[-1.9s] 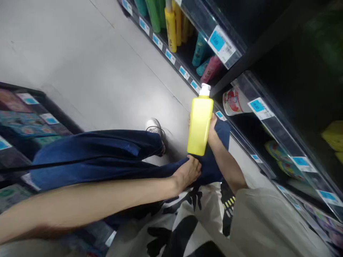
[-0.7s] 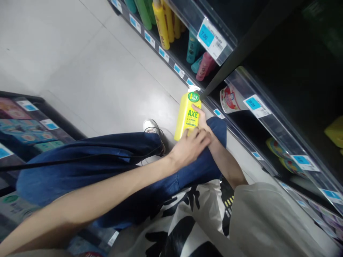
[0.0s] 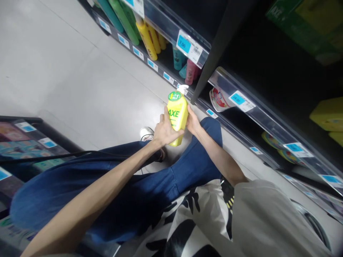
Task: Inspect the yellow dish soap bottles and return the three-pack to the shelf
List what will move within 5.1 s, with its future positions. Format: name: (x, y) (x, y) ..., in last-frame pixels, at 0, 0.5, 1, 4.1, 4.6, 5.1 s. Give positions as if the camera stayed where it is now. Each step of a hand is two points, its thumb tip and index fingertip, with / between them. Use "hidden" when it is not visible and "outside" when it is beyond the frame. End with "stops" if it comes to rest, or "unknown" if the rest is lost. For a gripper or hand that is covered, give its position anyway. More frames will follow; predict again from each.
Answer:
yellow AXE dish soap pump bottle: (177, 116) (185, 121) (186, 120) (179, 125) (183, 124) (193, 124)
left hand: (183, 130)/(166, 106) (188, 129)/(174, 112) (191, 130)/(178, 114) unknown

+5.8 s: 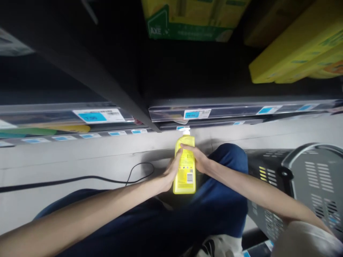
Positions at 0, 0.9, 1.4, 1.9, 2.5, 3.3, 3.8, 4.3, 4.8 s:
yellow AXE dish soap pump bottle: (185, 163) (194, 166) (188, 173) (186, 187) (192, 191) stops
left hand: (182, 149)/(187, 156) (193, 150)/(193, 157) (185, 160)/(189, 163) (184, 177)/(184, 176) (190, 196)/(194, 190) (191, 198)/(191, 189) (187, 195)/(190, 189) stops
right hand: (181, 146)/(180, 149) (191, 146)/(190, 150) (185, 156)/(185, 157) (185, 169)/(182, 171) (192, 174)/(187, 177) stops

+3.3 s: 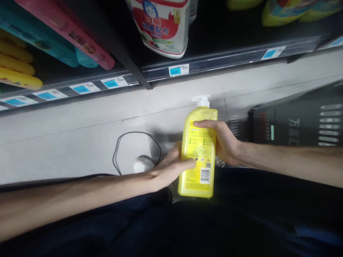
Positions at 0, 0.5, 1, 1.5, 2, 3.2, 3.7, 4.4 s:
left hand: (197, 161)/(198, 150) (190, 157)/(196, 150) (191, 157)/(194, 151) (189, 158)/(193, 150) (190, 159)/(194, 150) (189, 161)/(196, 150) (191, 153)/(196, 151) (191, 152)/(196, 150)

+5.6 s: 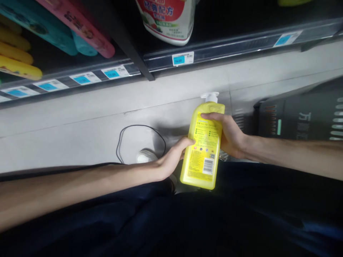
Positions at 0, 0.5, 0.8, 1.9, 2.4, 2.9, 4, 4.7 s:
yellow AXE dish soap pump bottle: (203, 144) (202, 144) (201, 144) (199, 145) (200, 144) (196, 148) (180, 146) (189, 151)
left hand: (195, 140)/(203, 143) (196, 138)/(202, 142) (194, 131)/(201, 135) (196, 131)/(207, 136) (189, 133)/(202, 135) (190, 141)/(200, 139) (166, 126)/(190, 143) (193, 166)/(198, 153)
right hand: (204, 114)/(197, 118) (204, 114)/(197, 118) (203, 116)/(195, 121) (200, 121)/(196, 123) (202, 123)/(197, 123) (194, 128)/(189, 127) (196, 147)/(189, 122) (193, 134)/(193, 127)

